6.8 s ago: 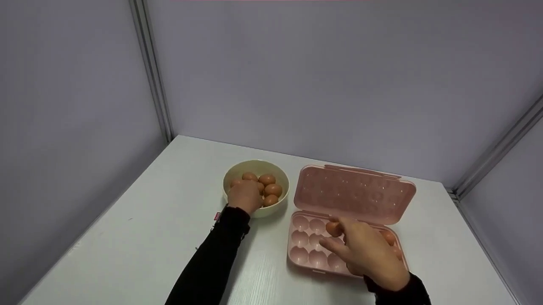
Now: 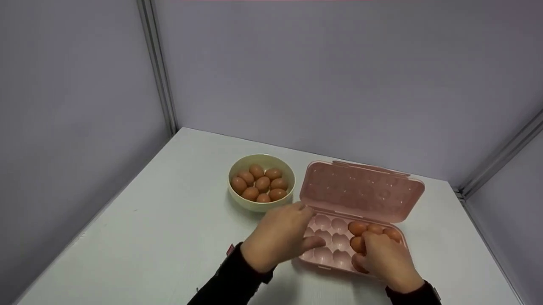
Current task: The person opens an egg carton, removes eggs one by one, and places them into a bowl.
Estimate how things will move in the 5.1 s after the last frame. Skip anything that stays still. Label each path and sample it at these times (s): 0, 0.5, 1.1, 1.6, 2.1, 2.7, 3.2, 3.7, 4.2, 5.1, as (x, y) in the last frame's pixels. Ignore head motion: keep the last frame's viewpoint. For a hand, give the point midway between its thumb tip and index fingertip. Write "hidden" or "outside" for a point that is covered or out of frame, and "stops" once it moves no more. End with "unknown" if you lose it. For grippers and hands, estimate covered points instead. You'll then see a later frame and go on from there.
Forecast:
brown egg: hidden (359, 263) (358, 246) (343, 243) (341, 251) (340, 252) (332, 242) (292, 203) (269, 190) hidden

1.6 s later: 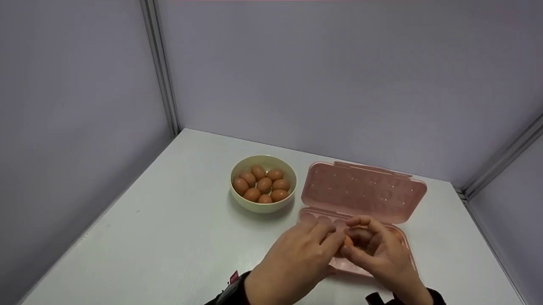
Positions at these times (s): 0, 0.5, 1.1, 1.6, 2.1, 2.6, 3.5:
brown egg: (344, 244) (342, 252) (341, 253) (334, 243) (294, 204) (271, 191) hidden
left hand: (339, 252) (343, 255) (338, 256) (331, 245) (294, 207) (275, 192) unknown
right hand: (342, 237) (341, 242) (338, 243) (338, 239) (323, 257) (332, 255) unknown

